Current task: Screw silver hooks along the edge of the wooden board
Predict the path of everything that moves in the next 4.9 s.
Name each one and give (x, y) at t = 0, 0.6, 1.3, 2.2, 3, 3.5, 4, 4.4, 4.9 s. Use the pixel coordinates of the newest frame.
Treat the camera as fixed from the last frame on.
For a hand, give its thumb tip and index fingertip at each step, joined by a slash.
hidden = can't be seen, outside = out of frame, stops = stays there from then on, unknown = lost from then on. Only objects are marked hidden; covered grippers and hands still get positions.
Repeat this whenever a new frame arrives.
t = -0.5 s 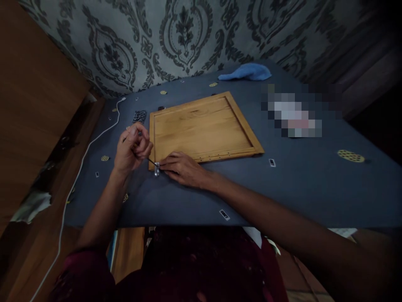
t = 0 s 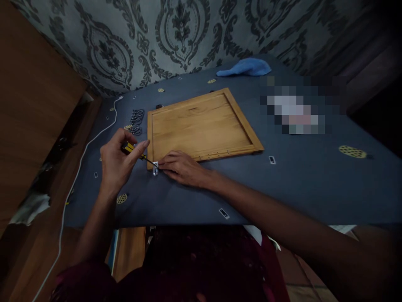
left hand: (148, 140)/(135, 147) (143, 148)/(136, 144) (141, 150)/(138, 139) (139, 125)/(144, 149) (121, 117)/(135, 138) (130, 125)/(138, 140) (138, 136)/(141, 141) (139, 133)/(138, 140) (124, 132)/(133, 144)

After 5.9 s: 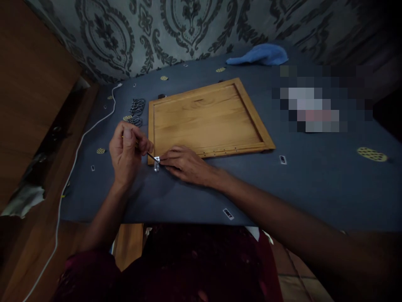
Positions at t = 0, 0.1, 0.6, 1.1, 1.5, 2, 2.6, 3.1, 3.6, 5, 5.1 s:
yellow-handled screwdriver: (141, 147) (141, 147) (143, 147) (139, 145) (143, 147) (142, 145) (138, 143) (134, 143) (134, 141) (145, 145) (145, 145)
left hand: (130, 124)/(138, 139) (133, 125)/(138, 139) (138, 124)/(143, 135) (123, 107)/(137, 140) (132, 99)/(138, 143) (144, 115)/(139, 146) (123, 100)/(137, 130) (109, 91)/(132, 134) (106, 96)/(132, 126) (144, 101)/(151, 134) (142, 99)/(151, 135)

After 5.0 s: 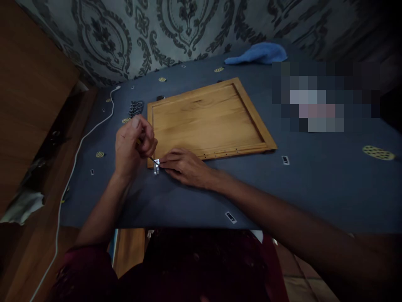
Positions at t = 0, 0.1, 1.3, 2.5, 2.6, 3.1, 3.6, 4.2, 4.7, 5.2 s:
yellow-handled screwdriver: (143, 149) (143, 150) (134, 144) (143, 150) (144, 150) (145, 151) (146, 152) (133, 147) (135, 148) (139, 151)
left hand: (140, 105)/(149, 138) (139, 103)/(149, 139) (116, 101)/(133, 133) (141, 117)/(150, 131) (141, 113)/(151, 126) (141, 115)/(150, 144) (146, 123)/(153, 148) (104, 98)/(130, 135) (112, 101)/(137, 137) (127, 109)/(143, 143)

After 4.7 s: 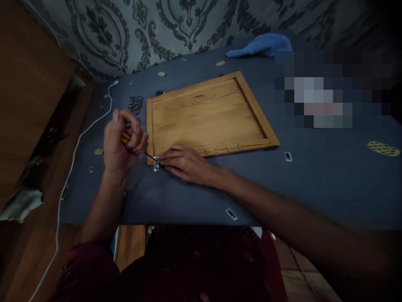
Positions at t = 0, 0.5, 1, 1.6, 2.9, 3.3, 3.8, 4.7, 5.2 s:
yellow-handled screwdriver: (134, 144) (139, 147) (144, 149) (145, 149) (128, 142) (135, 138) (141, 137) (175, 134) (194, 128)
left hand: (109, 94)/(136, 133) (124, 102)/(142, 139) (133, 114)/(148, 143) (127, 100)/(149, 135) (102, 108)/(119, 128) (113, 112)/(131, 126) (121, 114)/(126, 126) (169, 145)/(168, 145) (168, 138)/(173, 142)
right hand: (164, 166)/(155, 165) (164, 166)/(155, 166) (164, 166)/(155, 165) (164, 167)/(154, 166) (171, 143)/(163, 143) (176, 136)/(169, 136) (177, 137)/(171, 132) (166, 148)/(168, 145) (185, 126)/(185, 119)

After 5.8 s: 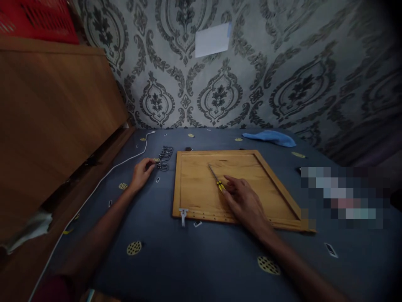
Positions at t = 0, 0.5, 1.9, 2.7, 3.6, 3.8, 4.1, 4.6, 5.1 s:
silver metal hook: hidden hidden hidden hidden (196, 201) (197, 201) (197, 200) (198, 206) (203, 218)
left hand: (157, 163)/(155, 160) (157, 167)/(158, 165) (156, 171)/(158, 173) (155, 170)/(158, 172) (158, 167)/(160, 166) (160, 168)/(162, 168) (158, 167)/(160, 169) (157, 173)/(157, 175) (192, 207)/(193, 196)
right hand: (224, 189)/(222, 177) (223, 189)/(218, 184) (222, 192)/(217, 187) (223, 191)/(218, 186) (203, 208)/(199, 211) (204, 208)/(200, 211) (204, 207)/(200, 211) (203, 216)/(198, 219) (202, 229)/(197, 235)

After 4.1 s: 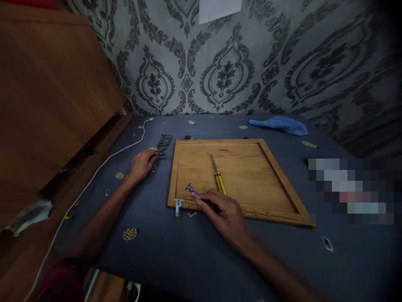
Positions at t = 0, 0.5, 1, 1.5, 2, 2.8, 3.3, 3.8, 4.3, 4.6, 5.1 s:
silver metal hook: (192, 191) (192, 197) (197, 209) (190, 211) stops
left hand: (155, 157)/(158, 158) (154, 163)/(154, 165) (186, 198)/(188, 187) (191, 224)/(197, 198) (191, 222)/(197, 197) (185, 218)/(199, 194) (186, 218)/(199, 192) (186, 220)/(200, 193) (183, 219)/(195, 189) (182, 219)/(195, 190) (187, 219)/(197, 192)
right hand: (198, 199)/(194, 202) (197, 208)/(192, 210) (195, 220)/(190, 225) (190, 221)/(189, 230) (191, 220)/(185, 225) (202, 225)/(191, 212) stops

